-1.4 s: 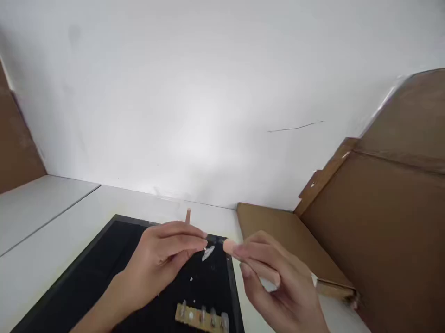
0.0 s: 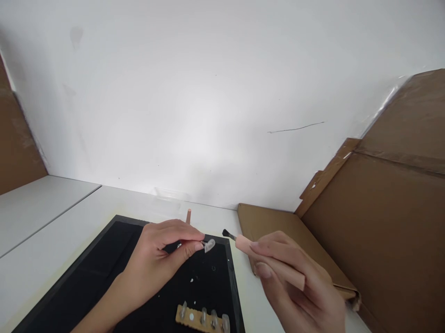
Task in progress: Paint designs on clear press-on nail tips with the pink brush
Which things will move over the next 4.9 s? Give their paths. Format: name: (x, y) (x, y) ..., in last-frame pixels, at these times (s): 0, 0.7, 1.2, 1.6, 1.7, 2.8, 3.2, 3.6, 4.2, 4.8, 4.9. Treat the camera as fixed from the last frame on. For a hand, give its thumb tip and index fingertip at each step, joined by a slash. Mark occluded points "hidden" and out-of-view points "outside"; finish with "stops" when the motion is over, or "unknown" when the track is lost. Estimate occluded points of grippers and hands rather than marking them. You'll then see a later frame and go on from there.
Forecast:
pink-handled nail brush: (268, 260) (254, 265) (255, 270) (274, 272) (264, 271) (258, 279) (250, 273) (258, 272) (252, 279) (265, 266) (263, 272)
clear nail tip on metal stand: (209, 245) (213, 241) (210, 234) (209, 236) (211, 239) (210, 239) (209, 238) (203, 241) (207, 247) (200, 249) (202, 247)
left hand: (199, 240)/(209, 242) (207, 241)/(208, 240) (205, 234)/(206, 235) (204, 239)/(204, 239) (206, 242)/(207, 244) (205, 240)/(207, 235) (205, 233)/(209, 235) (201, 234)/(205, 235) (202, 236)/(208, 235) (195, 237)/(201, 236) (196, 234)/(203, 233)
right hand: (256, 256)/(248, 247) (244, 265)/(236, 251) (244, 264)/(232, 248) (258, 265)/(250, 253) (250, 268)/(242, 251) (247, 275)/(233, 255) (240, 269)/(227, 259) (252, 269)/(234, 254) (244, 276)/(228, 269) (253, 265)/(238, 250) (252, 269)/(238, 257)

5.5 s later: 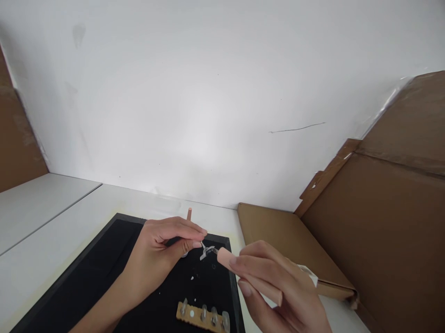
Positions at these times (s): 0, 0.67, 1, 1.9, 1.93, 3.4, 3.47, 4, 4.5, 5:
pink-handled nail brush: (248, 275) (240, 277) (246, 265) (252, 274) (253, 273) (245, 276) (247, 277) (260, 285) (260, 289) (253, 281)
clear nail tip on metal stand: (205, 252) (210, 244) (208, 252) (203, 253) (204, 253) (204, 235) (205, 236) (205, 237) (202, 246) (201, 253)
right hand: (243, 270)/(224, 264) (238, 276)/(217, 271) (242, 264)/(223, 250) (244, 271)/(229, 257) (245, 271)/(230, 256) (240, 272)/(226, 265) (243, 271)/(227, 264) (248, 275)/(236, 265) (248, 282)/(239, 272) (243, 275)/(236, 272)

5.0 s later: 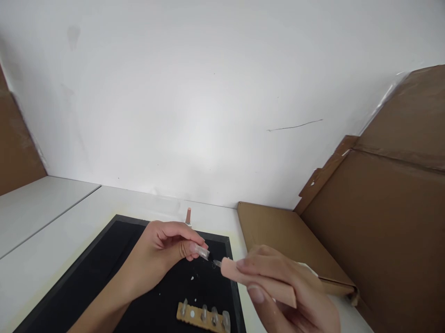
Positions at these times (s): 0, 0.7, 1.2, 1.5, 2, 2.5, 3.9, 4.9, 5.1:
pink-handled nail brush: (256, 280) (258, 283) (264, 288) (255, 272) (264, 263) (273, 289) (261, 275) (263, 281) (265, 261)
clear nail tip on metal stand: (202, 252) (203, 254) (205, 252) (206, 260) (206, 266) (209, 272) (208, 272) (204, 260) (205, 258)
left hand: (202, 242)/(207, 248) (204, 241)/(210, 252) (204, 233)/(206, 253) (204, 242)/(202, 263) (200, 248)/(202, 269) (202, 254)/(204, 272) (203, 253)/(204, 271) (210, 248)/(206, 269) (210, 246)/(208, 270)
right hand: (245, 273)/(238, 271) (244, 274)/(239, 278) (250, 283)/(249, 280) (249, 264)/(241, 263) (253, 262)/(247, 261) (259, 279)/(256, 283) (252, 269)/(244, 267) (260, 280)/(248, 268) (259, 262)/(249, 259)

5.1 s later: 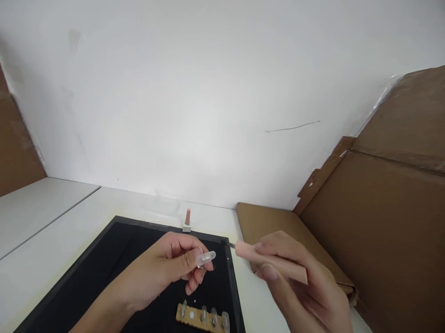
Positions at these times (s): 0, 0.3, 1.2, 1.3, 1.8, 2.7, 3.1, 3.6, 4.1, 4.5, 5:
pink-handled nail brush: (268, 261) (268, 269) (251, 259) (263, 257) (256, 267) (272, 283) (282, 261) (293, 274) (271, 284) (268, 272) (266, 276)
clear nail tip on metal stand: (206, 258) (204, 254) (206, 243) (205, 243) (208, 245) (209, 262) (209, 262) (212, 253) (216, 254) (217, 264) (219, 266)
left hand: (211, 246)/(209, 271) (210, 247)/(207, 272) (213, 243)/(210, 259) (211, 242)/(208, 257) (213, 242)/(210, 260) (214, 245)/(205, 269) (212, 246)/(208, 269) (211, 242)/(210, 247) (213, 237)/(210, 250) (214, 246)/(212, 257) (218, 252)/(215, 263)
right hand: (261, 262)/(252, 258) (258, 266)/(249, 262) (247, 257)/(236, 252) (255, 255)/(247, 250) (248, 264)/(241, 258) (261, 279)/(254, 275) (270, 254)/(264, 254) (265, 254)/(277, 273) (245, 265)/(256, 279) (247, 254)/(256, 267) (245, 257)/(252, 271)

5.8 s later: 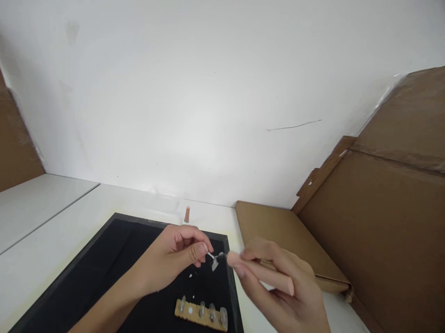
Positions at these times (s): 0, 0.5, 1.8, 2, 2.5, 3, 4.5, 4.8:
pink-handled nail brush: (258, 271) (268, 272) (265, 265) (260, 280) (265, 270) (265, 275) (259, 276) (264, 270)
clear nail tip on metal stand: (216, 260) (213, 264) (213, 262) (215, 260) (213, 252) (214, 246) (211, 242) (211, 240)
left hand: (217, 243)/(212, 256) (216, 243)/(211, 255) (212, 243)/(209, 255) (213, 248)/(209, 255) (215, 247)/(210, 252) (217, 241)/(211, 247) (214, 242)/(208, 247) (213, 238)/(207, 245)
right hand: (238, 256)/(245, 268) (243, 254)/(249, 269) (245, 253)/(248, 264) (238, 263)/(245, 274) (243, 258)/(239, 256) (243, 259)/(237, 260) (241, 262)/(236, 270) (244, 257)/(240, 263)

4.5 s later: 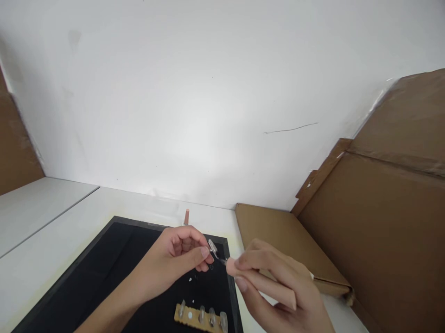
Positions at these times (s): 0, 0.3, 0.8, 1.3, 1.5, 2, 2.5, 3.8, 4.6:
pink-handled nail brush: (259, 281) (263, 275) (257, 284) (245, 283) (254, 289) (246, 281) (259, 291) (267, 292) (280, 295)
clear nail tip on metal stand: (213, 248) (212, 245) (210, 247) (210, 244) (210, 241) (209, 240) (208, 242) (210, 258) (212, 258)
left hand: (215, 248)/(210, 253) (215, 244)/(209, 251) (216, 235)/(210, 254) (210, 234)/(206, 256) (210, 232)/(208, 252) (208, 233)/(207, 253) (207, 233)/(207, 254) (210, 246)/(206, 269) (212, 246)/(209, 253)
right hand: (242, 267)/(237, 275) (245, 262)/(240, 268) (236, 267)/(232, 272) (231, 266)/(220, 271) (238, 268)/(226, 271) (234, 265)/(220, 265) (243, 266)/(231, 273) (246, 274)/(240, 280) (255, 266)/(261, 298)

